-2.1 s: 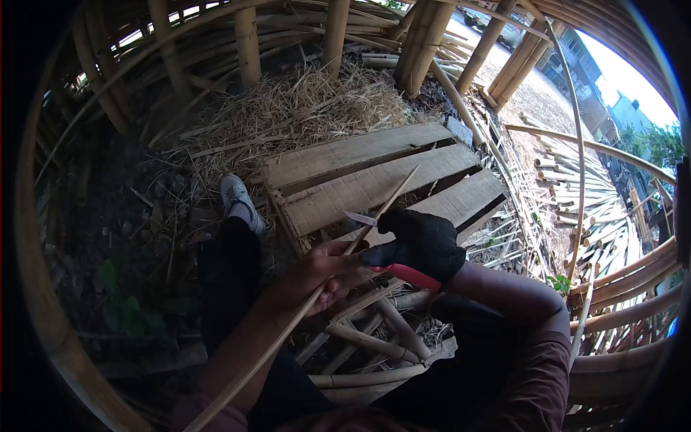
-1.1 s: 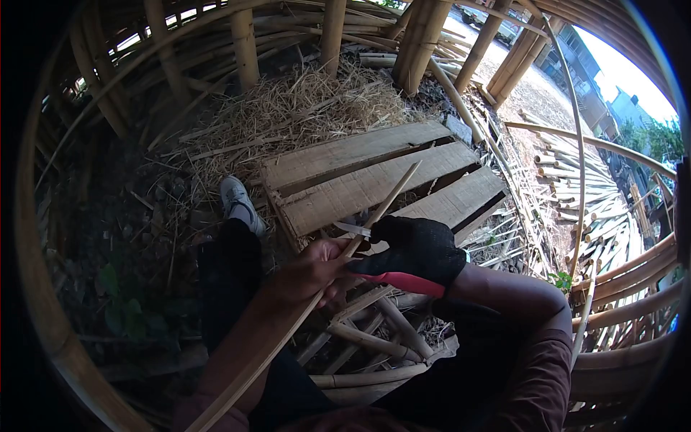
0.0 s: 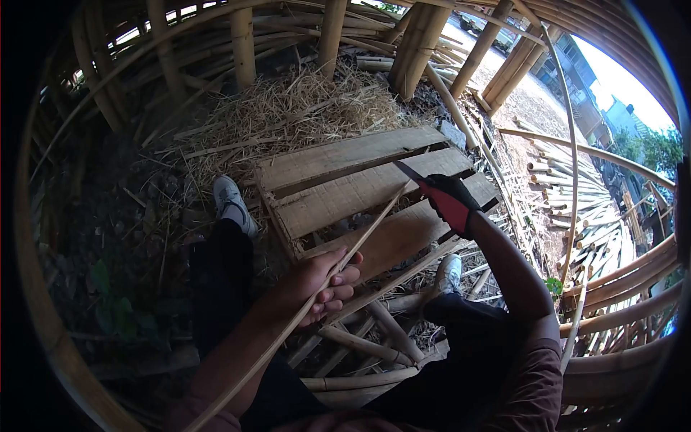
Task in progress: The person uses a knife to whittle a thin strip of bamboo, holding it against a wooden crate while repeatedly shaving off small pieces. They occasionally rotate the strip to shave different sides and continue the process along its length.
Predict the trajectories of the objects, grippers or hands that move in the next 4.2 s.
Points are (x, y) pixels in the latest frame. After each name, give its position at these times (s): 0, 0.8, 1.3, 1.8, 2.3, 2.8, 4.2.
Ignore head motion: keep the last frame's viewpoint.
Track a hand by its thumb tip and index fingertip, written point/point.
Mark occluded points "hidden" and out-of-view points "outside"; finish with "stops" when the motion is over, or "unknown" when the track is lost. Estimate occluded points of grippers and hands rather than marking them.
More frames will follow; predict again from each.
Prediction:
small knife: (421, 180) (417, 180) (412, 176) (411, 184) (408, 186) (390, 199) (403, 189)
right hand: (423, 179)/(425, 197) (422, 168)/(428, 188) (416, 165)/(422, 188) (417, 174)/(422, 194) (414, 173)/(420, 195) (397, 182)/(410, 204) (412, 178)/(420, 201)

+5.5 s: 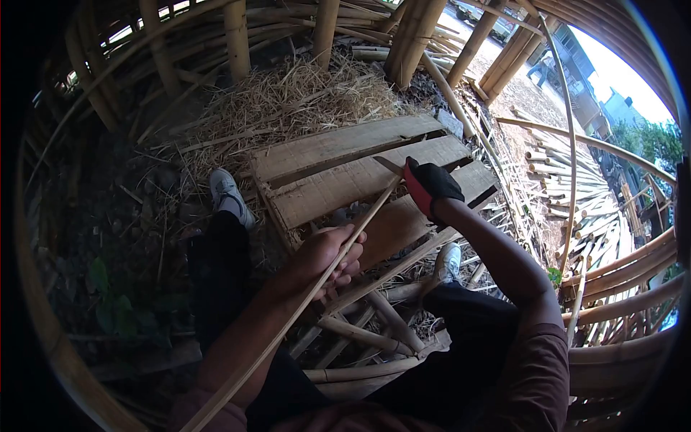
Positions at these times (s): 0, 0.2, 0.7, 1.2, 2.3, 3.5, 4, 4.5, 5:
thin bamboo strip: (312, 292) (311, 293) (306, 289) (254, 262) (257, 270) (222, 259) (207, 260) (221, 258) (299, 290)
small knife: (402, 172) (391, 184) (398, 168) (359, 177) (408, 158) (320, 157) (351, 122) (397, 131) (360, 208)
left hand: (354, 222)/(364, 241) (353, 224)/(363, 242) (343, 223)/(353, 241) (295, 198)/(304, 201) (291, 205)/(307, 208) (254, 188)/(270, 188) (236, 186)/(252, 183) (253, 188)/(269, 192) (332, 232)/(347, 245)
right hand: (406, 162)/(416, 184) (397, 170)/(410, 194) (410, 166)/(417, 191) (388, 189)/(366, 172) (427, 178)/(411, 156) (343, 167)/(322, 154) (357, 132)/(354, 124) (406, 145)/(405, 134) (374, 211)/(370, 194)

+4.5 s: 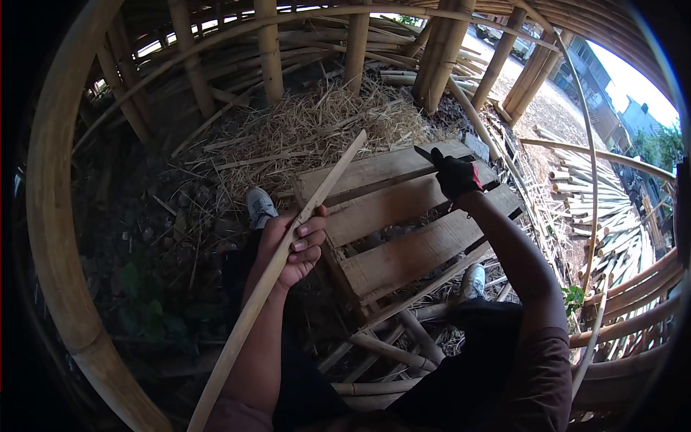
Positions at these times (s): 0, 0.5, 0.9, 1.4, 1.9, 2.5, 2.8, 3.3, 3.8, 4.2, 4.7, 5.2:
thin bamboo strip: (272, 271) (344, 303) (360, 303) (356, 304) (360, 309) (361, 311) (359, 310) (359, 311) (359, 311) (359, 312) (359, 308) (365, 307)
small knife: (431, 158) (401, 229) (409, 236) (413, 248) (416, 243) (422, 231) (417, 248) (433, 223) (447, 204) (447, 204) (454, 199) (456, 194)
left hand: (305, 208)/(321, 213) (376, 251)/(389, 262) (387, 261)/(400, 275) (382, 261)/(394, 281) (390, 262)/(394, 287) (385, 264)/(390, 292) (385, 265)/(391, 292) (386, 265)/(391, 291) (384, 263)/(392, 289) (383, 263)/(391, 292) (386, 261)/(394, 286) (385, 259)/(394, 284)
right hand: (439, 170)/(437, 160) (414, 233)/(410, 217) (422, 241)/(415, 233) (430, 261)/(416, 249) (436, 250)/(425, 244) (436, 246)/(423, 241) (435, 250)/(423, 245) (448, 235)/(439, 231) (457, 212)/(453, 212) (450, 212)/(457, 212) (459, 205)/(466, 204) (465, 196)/(475, 198)

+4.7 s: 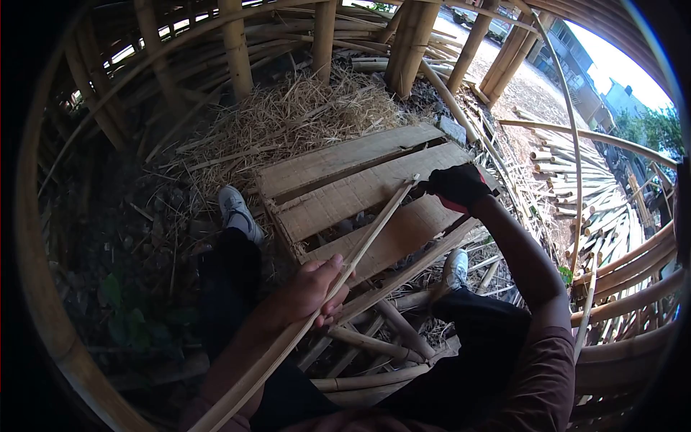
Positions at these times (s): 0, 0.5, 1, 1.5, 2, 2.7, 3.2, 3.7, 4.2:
small knife: (423, 184) (426, 178) (411, 183) (433, 173) (438, 183) (434, 176) (422, 182) (424, 172) (422, 182)
right hand: (429, 190)/(437, 188) (435, 180)/(447, 181) (418, 196)/(418, 194) (437, 174)/(444, 176) (443, 188)/(451, 193) (441, 179)/(450, 184) (431, 185)/(430, 184) (433, 175)/(434, 175) (430, 178)/(434, 181)

